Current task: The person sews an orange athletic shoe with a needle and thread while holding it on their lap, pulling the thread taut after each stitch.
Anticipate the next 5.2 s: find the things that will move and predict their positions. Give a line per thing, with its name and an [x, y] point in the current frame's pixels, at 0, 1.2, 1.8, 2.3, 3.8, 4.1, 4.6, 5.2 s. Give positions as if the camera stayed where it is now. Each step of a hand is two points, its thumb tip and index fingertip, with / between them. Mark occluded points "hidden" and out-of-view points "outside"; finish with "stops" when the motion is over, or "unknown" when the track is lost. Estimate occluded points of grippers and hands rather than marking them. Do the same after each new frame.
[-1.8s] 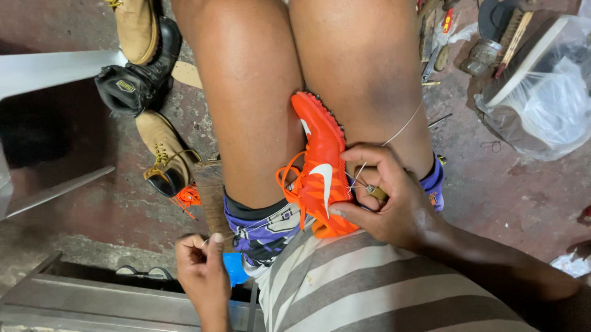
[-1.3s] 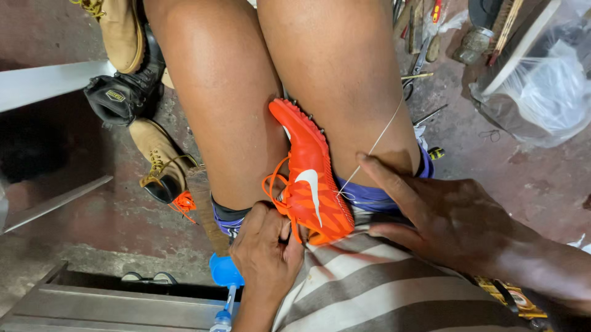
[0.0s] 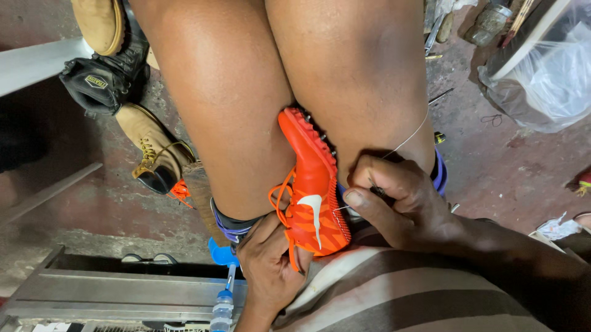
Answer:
orange spiked athletic shoe: [313, 184] [243, 256] [244, 278] [262, 306] [324, 214] [328, 208] [327, 203] [339, 201]
wooden-handled stitching awl: [379, 192] outside [444, 259] outside hidden hidden hidden [397, 229]
white sewing thread: [397, 149] [406, 158] [357, 211] [407, 318] [407, 194] stops
left hand: [306, 233]/[302, 230] [255, 321]/[248, 279] outside/[227, 287] outside/[265, 314] [338, 261]/[329, 252] [337, 253]/[331, 247] [339, 246]/[330, 243] [228, 287]/[215, 279]
right hand: [352, 192]/[370, 199] outside [440, 231]/[397, 218] outside [378, 247]/[358, 233] [383, 247]/[367, 238] [360, 237]/[353, 223] [375, 229]/[368, 221]

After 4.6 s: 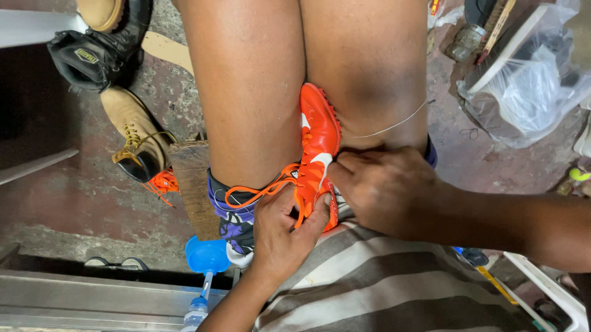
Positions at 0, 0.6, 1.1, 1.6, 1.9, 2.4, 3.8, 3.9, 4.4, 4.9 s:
orange spiked athletic shoe: [317, 155] [328, 152] [332, 152] [359, 156] [346, 172] [341, 173] [324, 168] [322, 169] stops
wooden-handled stitching awl: hidden [383, 174] [392, 170] [413, 153] [411, 157] [408, 162] [359, 181] [357, 182] hidden hidden
white sewing thread: [395, 125] [395, 125] [386, 137] [350, 182] [329, 208] hidden [407, 124] [409, 118] [400, 124] [393, 120]
left hand: [327, 198]/[318, 196] [211, 236]/[199, 224] [275, 232]/[263, 230] [279, 197]/[265, 168] [287, 195]/[284, 185] [203, 164]/[186, 148] [290, 225]/[297, 227] [294, 214]/[300, 208] [313, 204]/[314, 191] [315, 199]/[313, 191]
right hand: [348, 186]/[342, 173] [363, 178]/[356, 169] [376, 175]/[366, 169] [395, 167]/[385, 159] [384, 173]/[373, 160] [380, 178]/[371, 174] [366, 185]/[357, 175] [367, 190]/[354, 178] [367, 192]/[346, 178] [373, 196]/[358, 175]

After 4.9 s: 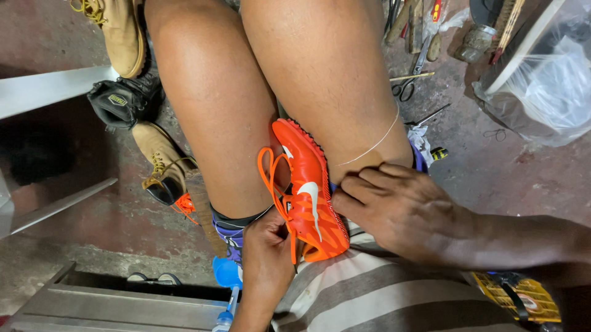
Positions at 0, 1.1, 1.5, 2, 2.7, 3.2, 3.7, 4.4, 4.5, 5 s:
orange spiked athletic shoe: [309, 192] [312, 188] [308, 189] [306, 186] [302, 190] [307, 151] [307, 155] [324, 176] [319, 175] [303, 174]
wooden-handled stitching awl: hidden [342, 199] [340, 204] [349, 199] [362, 190] [364, 177] [365, 180] [373, 218] [369, 219] [376, 232]
white sewing thread: [374, 147] [377, 149] [367, 156] [366, 157] [370, 151] [381, 135] [384, 139] [394, 141] [391, 139] [382, 163]
left hand: [310, 221]/[309, 213] [299, 235]/[307, 212] [323, 237]/[309, 217] [313, 231]/[304, 213] [291, 259]/[257, 215] [363, 187]/[354, 167] [358, 183]/[349, 175] [325, 184]/[327, 164] [322, 194]/[324, 167] [336, 224]/[343, 172]
right hand: [358, 220]/[343, 201] [351, 214]/[363, 194] [352, 207]/[335, 207] [333, 216]/[359, 198] [377, 197]/[379, 179] [380, 186]/[383, 168] [390, 191]/[377, 169] [353, 199]/[344, 180] [346, 199]/[345, 188] [396, 241]/[400, 244]

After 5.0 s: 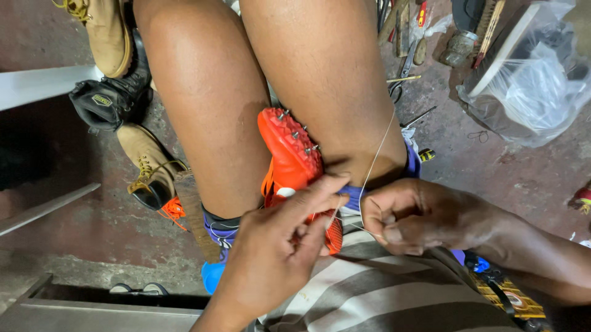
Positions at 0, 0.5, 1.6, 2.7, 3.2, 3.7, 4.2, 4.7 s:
orange spiked athletic shoe: [295, 173] [293, 165] [296, 188] [304, 177] [304, 185] [301, 181] stops
wooden-handled stitching awl: [368, 231] [383, 200] [385, 196] [367, 186] [364, 195] [363, 192] hidden hidden
white sewing thread: [374, 161] [337, 192] [344, 165] [348, 166] [360, 170] [352, 169] [382, 149] [347, 194]
left hand: [328, 224]/[335, 171] [354, 231]/[331, 151] [268, 251]/[285, 242] [268, 212]/[258, 212] [226, 256]/[221, 285] [297, 230]/[279, 212] [295, 217]/[281, 236] [294, 231]/[286, 212]
right hand: [388, 240]/[392, 243] [355, 175]/[341, 167] [371, 207]/[347, 165] [337, 212]/[339, 155] [328, 219]/[333, 163] [333, 220]/[338, 141] [326, 239]/[326, 163] [353, 204]/[359, 196]

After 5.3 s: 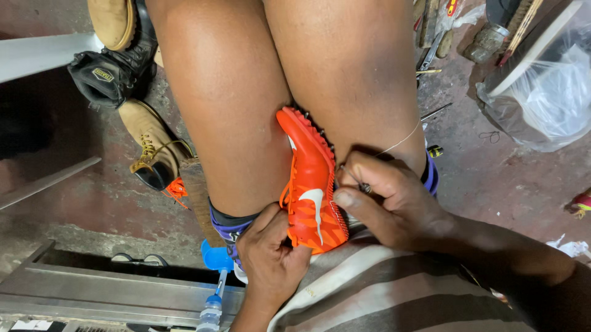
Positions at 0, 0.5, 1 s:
wooden-handled stitching awl: [366, 188] [372, 172] [445, 144]
white sewing thread: [392, 147] [402, 135] [383, 177]
left hand: [310, 224]/[298, 226] [308, 243]/[295, 229] [306, 226]/[311, 215]
right hand: [342, 195]/[356, 199] [344, 168]/[354, 180] [444, 152]/[427, 152]

